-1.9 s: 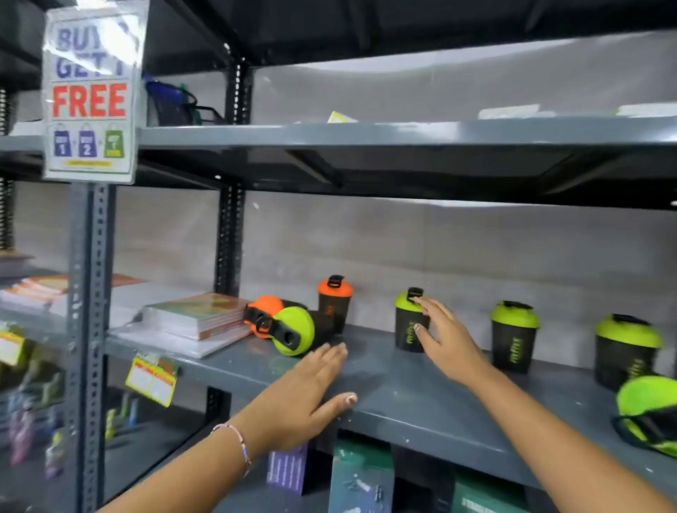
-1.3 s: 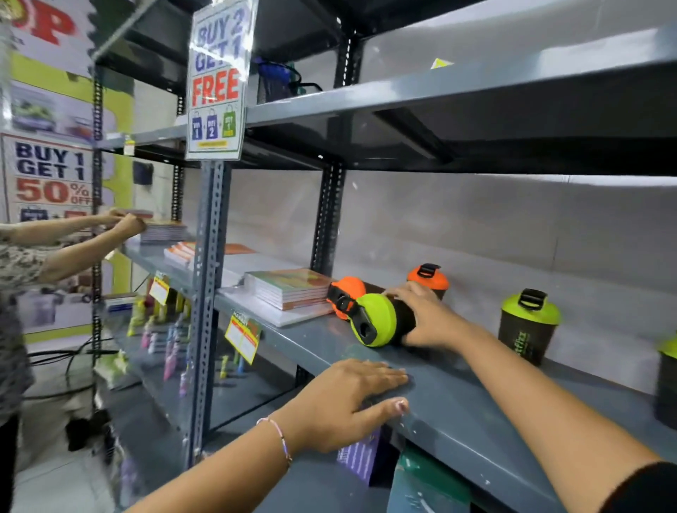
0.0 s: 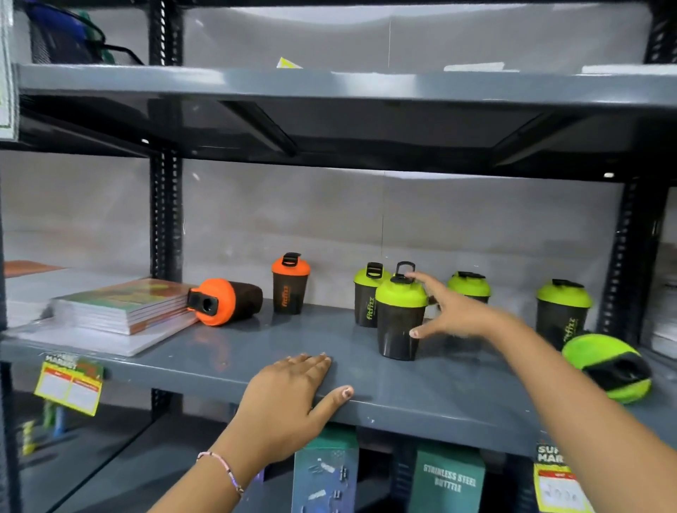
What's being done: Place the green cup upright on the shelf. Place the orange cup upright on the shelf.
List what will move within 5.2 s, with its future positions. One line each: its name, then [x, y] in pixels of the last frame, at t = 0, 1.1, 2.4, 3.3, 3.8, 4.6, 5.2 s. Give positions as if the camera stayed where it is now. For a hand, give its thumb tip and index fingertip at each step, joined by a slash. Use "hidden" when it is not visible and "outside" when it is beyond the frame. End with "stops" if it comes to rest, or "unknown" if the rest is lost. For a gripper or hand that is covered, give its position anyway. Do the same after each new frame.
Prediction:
black shaker cup with green lid: [401, 317] [416, 326] [407, 325] stops
black shaker cup with orange lid: [225, 301] [225, 301] [241, 310] [291, 310] [294, 307] [296, 306] [290, 310]
left hand: [347, 391]/[332, 352] [352, 400]/[336, 360] [300, 407]/[294, 357] [287, 399]/[279, 352] [294, 396]/[285, 348] [284, 397]/[277, 350] [248, 394]/[248, 361]
right hand: [410, 338]/[403, 275] [407, 290]/[424, 281] [262, 330]/[224, 299] [280, 307]/[301, 273] [296, 274]/[289, 267] [294, 265]/[308, 261] [265, 230]/[291, 259]

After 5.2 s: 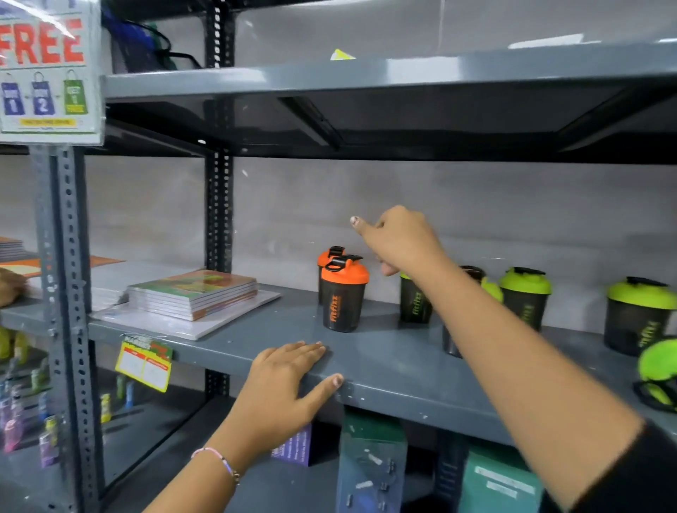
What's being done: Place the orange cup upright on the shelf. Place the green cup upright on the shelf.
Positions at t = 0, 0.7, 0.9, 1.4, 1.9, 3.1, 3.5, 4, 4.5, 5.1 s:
black shaker cup with green lid: [658, 376] outside outside outside outside [659, 354] [642, 352] stops
left hand: [338, 379]/[331, 346] [590, 436]/[522, 439] [612, 450]/[531, 403] [640, 450]/[548, 380] [644, 451]/[552, 390] [642, 455]/[547, 389] [588, 436]/[493, 383] outside/[673, 410] outside outside
right hand: [353, 214]/[377, 245] outside outside outside outside/[676, 307] [659, 295]/[670, 287] outside outside outside outside

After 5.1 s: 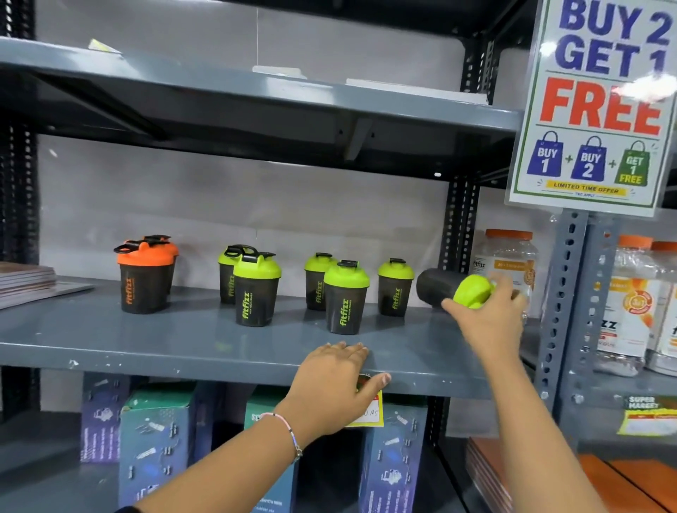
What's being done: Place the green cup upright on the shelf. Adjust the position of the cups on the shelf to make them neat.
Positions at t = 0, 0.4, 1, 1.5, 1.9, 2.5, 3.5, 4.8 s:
black shaker cup with green lid: [256, 290] [256, 290] [256, 290] [256, 290] [256, 290] [256, 290] [256, 290] [67, 251]
black shaker cup with orange lid: [144, 278] [144, 278] [144, 278] [144, 278] [144, 278] [144, 278] [144, 278] outside
black shaker cup with green lid: [453, 290] [438, 293] [435, 311] [435, 296] [441, 302] [430, 294] [430, 305] [369, 285]
left hand: [384, 376]/[365, 344] [384, 375]/[362, 332] [384, 384]/[360, 344] [385, 365]/[362, 328] [394, 366]/[368, 352] [360, 302]/[326, 294] [347, 321]/[312, 305] [129, 278]/[97, 269]
right hand: [443, 305]/[488, 279] [445, 299]/[422, 266] [429, 296]/[438, 275] [419, 262]/[450, 246] [420, 260]/[460, 263] [407, 319]/[436, 306] [409, 326]/[433, 320] [188, 295]/[222, 280]

